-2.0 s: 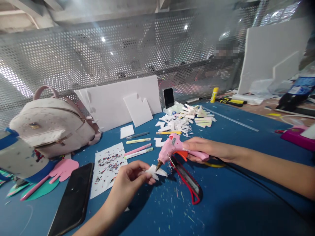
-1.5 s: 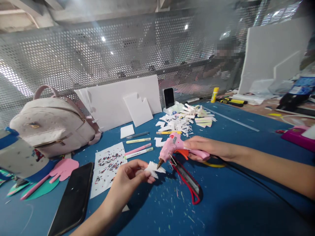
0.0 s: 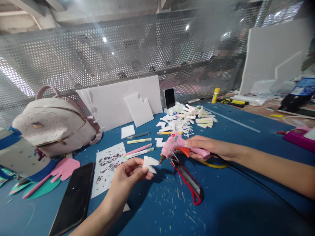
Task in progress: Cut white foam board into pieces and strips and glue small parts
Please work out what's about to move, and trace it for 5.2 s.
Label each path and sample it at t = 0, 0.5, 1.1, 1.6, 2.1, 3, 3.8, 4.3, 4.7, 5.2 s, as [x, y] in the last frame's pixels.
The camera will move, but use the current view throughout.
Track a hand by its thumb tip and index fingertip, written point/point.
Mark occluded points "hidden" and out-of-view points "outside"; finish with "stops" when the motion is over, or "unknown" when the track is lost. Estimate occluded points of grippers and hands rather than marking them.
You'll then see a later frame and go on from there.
pink hot glue gun: [175, 142] [175, 141] [174, 145] [174, 144] [174, 144] [174, 145] [174, 145] [174, 146] [173, 146] [173, 149]
small white foam cutout: [150, 164] [149, 161] [154, 166] [152, 164] [155, 167] [156, 169] [157, 171] [157, 173] stops
left hand: [151, 166]/[148, 167] [149, 163]/[146, 164] [151, 167]/[152, 165] [152, 166]/[153, 165] [153, 168]/[154, 166] [152, 170]/[155, 167] [154, 172]/[157, 170] [155, 173]/[157, 172] [152, 168]/[150, 167] [152, 167]/[149, 168]

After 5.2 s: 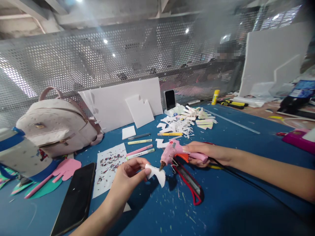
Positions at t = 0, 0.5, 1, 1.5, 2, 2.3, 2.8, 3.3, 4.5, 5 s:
small white foam cutout: [157, 174] [157, 176] [159, 178] [160, 179] [161, 180] [163, 181] [165, 184] [167, 187] [149, 173] [156, 178]
left hand: [153, 167]/[150, 168] [153, 169]/[151, 168] [155, 171]/[150, 170] [156, 173]/[150, 171] [157, 174]/[150, 173] [158, 176]/[150, 175] [161, 179]/[151, 178] [163, 183]/[153, 182] [152, 167]/[148, 154] [157, 177]/[148, 157]
right hand: [182, 148]/[193, 160] [181, 149]/[194, 162] [181, 150]/[192, 163] [180, 150]/[193, 163] [179, 151]/[191, 164] [180, 151]/[190, 164] [179, 152]/[194, 164] [179, 152]/[189, 166] [181, 146]/[193, 158] [181, 150]/[196, 162]

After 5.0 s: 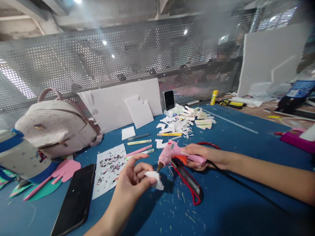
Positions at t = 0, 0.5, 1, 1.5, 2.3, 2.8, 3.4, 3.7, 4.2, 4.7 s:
small white foam cutout: [155, 178] [155, 178] [155, 179] [155, 179] [152, 173] [154, 177] [156, 179] [155, 177] [156, 179] [158, 182]
left hand: [157, 177]/[147, 158] [156, 175]/[145, 154] [156, 176]/[145, 155] [160, 178]/[146, 155] [157, 173]/[153, 170] [159, 179]/[151, 174] [160, 181]/[152, 176] [160, 179]/[151, 175] [161, 182]/[152, 177] [163, 184]/[154, 178]
right hand: [180, 150]/[195, 162] [180, 148]/[195, 160] [181, 148]/[194, 162] [181, 150]/[192, 163] [182, 147]/[194, 159] [181, 149]/[194, 162] [181, 150]/[192, 165] [181, 149]/[194, 163] [180, 150]/[188, 165] [180, 150]/[186, 165]

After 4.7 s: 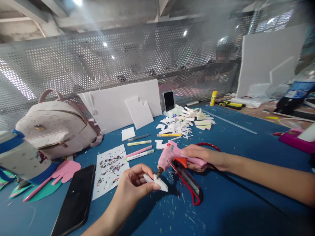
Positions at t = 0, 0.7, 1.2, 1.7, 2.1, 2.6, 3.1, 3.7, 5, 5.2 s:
small white foam cutout: [157, 182] [159, 184] [157, 180] [155, 179] [155, 179] [155, 178] [155, 178] [154, 177] stops
left hand: [163, 185]/[154, 178] [164, 188]/[154, 180] [162, 183]/[153, 177] [160, 181]/[152, 175] [160, 180]/[152, 175] [159, 179]/[151, 175] [159, 180]/[151, 174] [159, 179]/[151, 174] [157, 176]/[151, 173] [157, 176]/[151, 172]
right hand: [179, 151]/[186, 166] [179, 151]/[185, 166] [180, 149]/[193, 164] [180, 149]/[193, 165] [180, 149]/[192, 165] [180, 150]/[191, 164] [180, 150]/[189, 164] [181, 148]/[192, 162] stops

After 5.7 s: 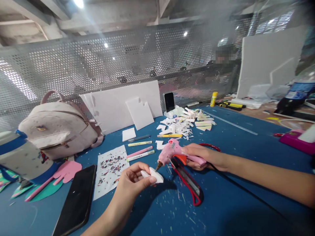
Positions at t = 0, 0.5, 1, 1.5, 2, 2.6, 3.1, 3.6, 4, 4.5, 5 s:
small white foam cutout: [154, 175] [154, 175] [154, 174] [154, 175] [155, 176] [145, 167] [146, 167] [147, 168] [146, 167] [147, 170] [147, 170]
left hand: [158, 176]/[151, 174] [158, 176]/[151, 173] [157, 175]/[151, 173] [158, 176]/[151, 173] [158, 177]/[152, 174] [151, 166]/[150, 164] [152, 167]/[147, 161] [152, 168]/[146, 162] [151, 166]/[144, 159] [144, 168]/[147, 172] [142, 169]/[147, 171]

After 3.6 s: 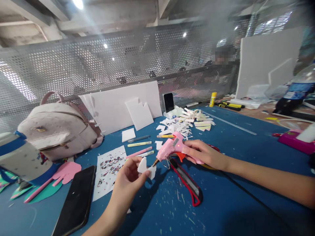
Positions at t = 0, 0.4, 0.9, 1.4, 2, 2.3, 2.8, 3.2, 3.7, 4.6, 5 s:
small white foam cutout: [146, 168] [146, 167] [147, 171] [147, 170] [148, 171] [147, 170] [150, 167] [155, 172] [156, 174] [158, 178] [161, 182]
left hand: [152, 168]/[145, 163] [150, 167]/[144, 160] [144, 168]/[147, 173] [141, 170]/[146, 171] [143, 169]/[146, 172] [141, 170]/[145, 172] [147, 165]/[147, 163] [152, 169]/[149, 167] [153, 170]/[149, 168] [156, 175]/[151, 171] [160, 178]/[154, 174]

